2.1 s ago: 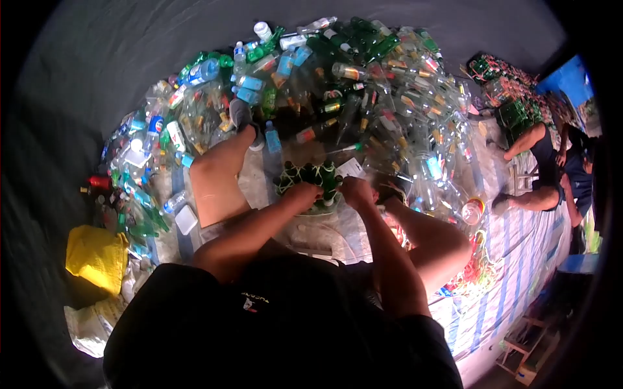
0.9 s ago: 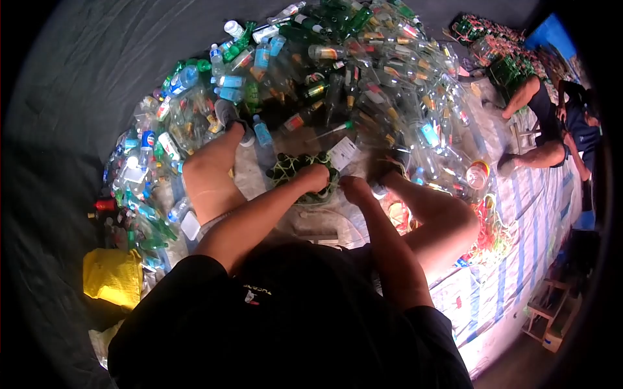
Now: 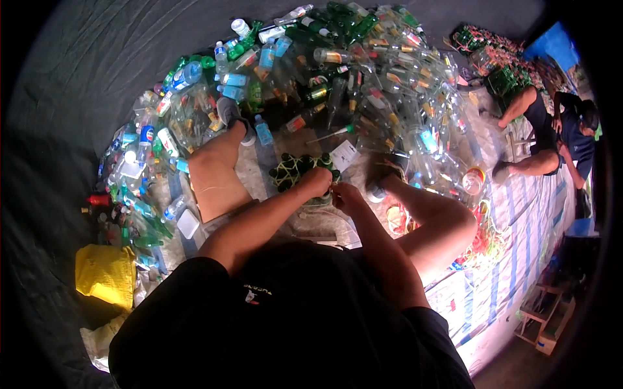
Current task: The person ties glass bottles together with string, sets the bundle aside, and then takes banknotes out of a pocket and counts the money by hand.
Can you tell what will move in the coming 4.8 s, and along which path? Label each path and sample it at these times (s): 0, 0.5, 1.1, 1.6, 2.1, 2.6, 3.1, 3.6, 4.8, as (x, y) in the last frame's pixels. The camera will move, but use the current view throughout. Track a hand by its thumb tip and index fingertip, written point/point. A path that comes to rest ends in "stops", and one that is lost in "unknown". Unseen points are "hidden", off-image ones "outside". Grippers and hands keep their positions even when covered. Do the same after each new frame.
bundle of green glass bottles tied with string: (303, 176) (303, 176) (303, 177) (304, 179) (302, 187) (305, 177) (315, 169) (254, 95) (179, 255)
left hand: (328, 183)/(328, 184) (328, 184)/(329, 184) (328, 196)/(328, 191) (328, 201)/(326, 195) (296, 157)/(299, 156) (301, 184)/(300, 176) (321, 170)/(321, 167) (253, 81)/(262, 73) (157, 262)/(155, 262)
right hand: (332, 186)/(334, 188) (328, 198)/(331, 201) (327, 200)/(328, 199) (334, 211)/(333, 199) (446, 266)/(450, 259) (361, 195)/(363, 186) (361, 193)/(363, 186) (358, 183)/(366, 167) (345, 197)/(342, 191)

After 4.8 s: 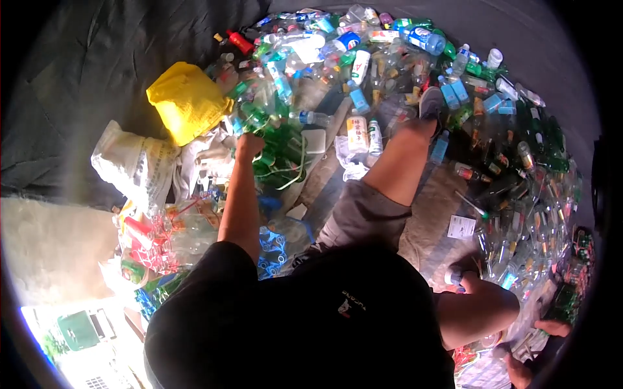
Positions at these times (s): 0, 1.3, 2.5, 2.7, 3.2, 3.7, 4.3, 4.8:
left hand: (257, 145)/(254, 143) (370, 101)/(366, 96) (475, 301)/(477, 300) (447, 332)/(449, 330) (423, 358)/(422, 353) (422, 354)/(424, 350) (424, 352)/(425, 348) (439, 327)/(435, 328)
right hand: (470, 280)/(470, 273) (422, 331)/(421, 325) (410, 343)/(416, 340) (415, 337)/(426, 332) (414, 340)/(420, 336) (412, 343)/(425, 339) (421, 340)/(427, 336) (419, 344)/(430, 337)

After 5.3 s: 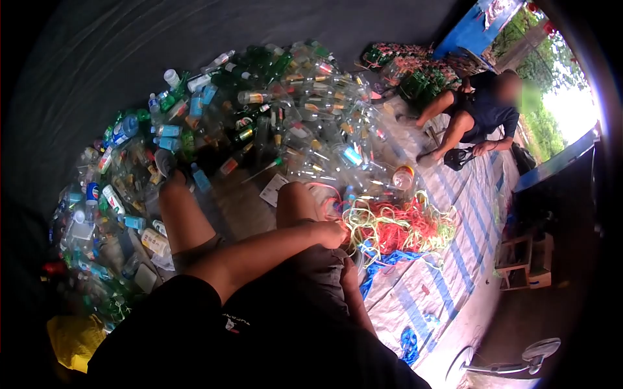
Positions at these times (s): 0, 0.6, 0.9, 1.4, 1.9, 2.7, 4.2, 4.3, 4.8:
stack of banknotes: hidden hidden hidden hidden hidden hidden (373, 250) (348, 233) (240, 201)
left hand: (334, 243)/(333, 243) (328, 240)/(328, 238) (332, 242)/(333, 241) (336, 232)/(336, 232) (333, 235)/(331, 231) (328, 235)/(335, 234) (339, 231)/(350, 223) (325, 214)/(331, 205) (240, 193)/(251, 195)
right hand: (343, 264)/(340, 253) (337, 258)/(334, 250) (341, 257)/(338, 249) (336, 254)/(336, 247) (336, 253)/(332, 247) (337, 246)/(337, 246) (368, 251)/(370, 240) (348, 234)/(347, 228) (245, 217)/(236, 203)

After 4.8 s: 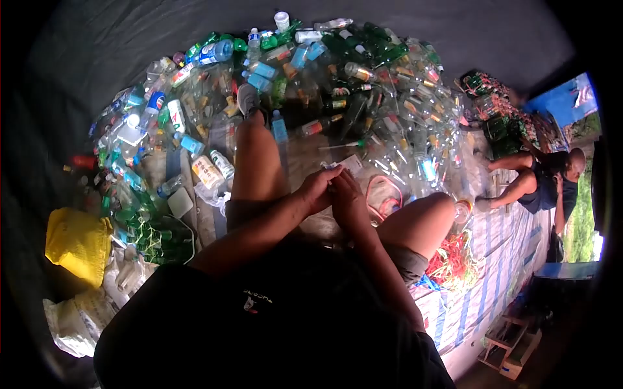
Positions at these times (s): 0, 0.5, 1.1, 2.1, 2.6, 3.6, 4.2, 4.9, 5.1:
stack of banknotes: (336, 172) (343, 176) (346, 176) (335, 170) (341, 173) (351, 194) (351, 191) (358, 189) (363, 190)
left hand: (337, 164)/(346, 170) (344, 172)/(353, 165) (334, 159)/(351, 163) (338, 174)/(339, 160) (340, 174)/(347, 166) (353, 198)/(361, 187) (351, 202)/(357, 187) (348, 185)/(359, 182) (350, 185)/(360, 181)
right hand: (335, 190)/(333, 173) (366, 180)/(361, 175) (362, 174)/(354, 170) (349, 180)/(345, 166) (369, 176)/(376, 165) (364, 214)/(367, 213) (371, 230)/(374, 232) (390, 204)/(386, 199) (385, 204)/(391, 194)

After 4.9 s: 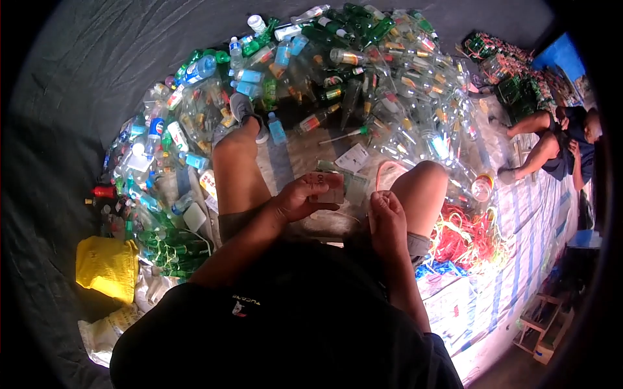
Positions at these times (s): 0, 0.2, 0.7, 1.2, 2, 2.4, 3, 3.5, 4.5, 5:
small folded white paper: hidden hidden hidden hidden hidden hidden hidden (343, 186) (357, 187) (372, 188)
left hand: (325, 185)/(339, 179) (327, 184)/(341, 177) (330, 194)/(340, 190) (329, 185)/(339, 175) (337, 191)/(344, 173) (338, 186)/(346, 165) (337, 190)/(349, 166) (330, 175)/(334, 158) (330, 179)/(337, 166) (321, 173)/(324, 152)
right hand: (376, 200)/(372, 194) (369, 200)/(375, 189) (341, 204)/(342, 190) (348, 207)/(348, 195) (355, 200)/(356, 189) (352, 207)/(347, 197) (354, 211)/(348, 203) (359, 206)/(354, 197) (364, 196)/(359, 195) (381, 194)/(374, 194)

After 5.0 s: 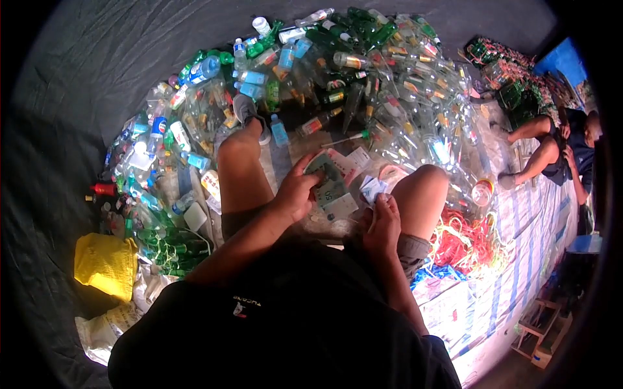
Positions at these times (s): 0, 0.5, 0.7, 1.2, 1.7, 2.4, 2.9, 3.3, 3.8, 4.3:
stack of banknotes: (332, 183) (328, 193) (329, 197) (329, 229) (325, 232) (319, 235) (274, 227) (255, 229) (251, 230) (258, 226)
small folded white paper: (374, 190) (369, 191) (365, 198) (354, 250) hidden hidden (315, 244) (293, 239) (291, 243) (290, 245)
left hand: (323, 174)/(327, 153) (324, 181)/(333, 162) (326, 183)/(336, 166) (312, 223)/(328, 213) (307, 232)/(322, 225) (311, 242)/(316, 240) (257, 232)/(266, 233) (239, 241)/(248, 242) (235, 237)/(242, 237) (237, 231)/(249, 225)
right hand: (383, 196)/(376, 195) (370, 196)/(372, 186) (361, 202)/(363, 186) (354, 229)/(337, 229) (341, 237)/(329, 228) (344, 231)/(328, 231) (294, 235)/(278, 225) (263, 219)/(260, 217) (261, 220)/(256, 219) (254, 231)/(255, 220)

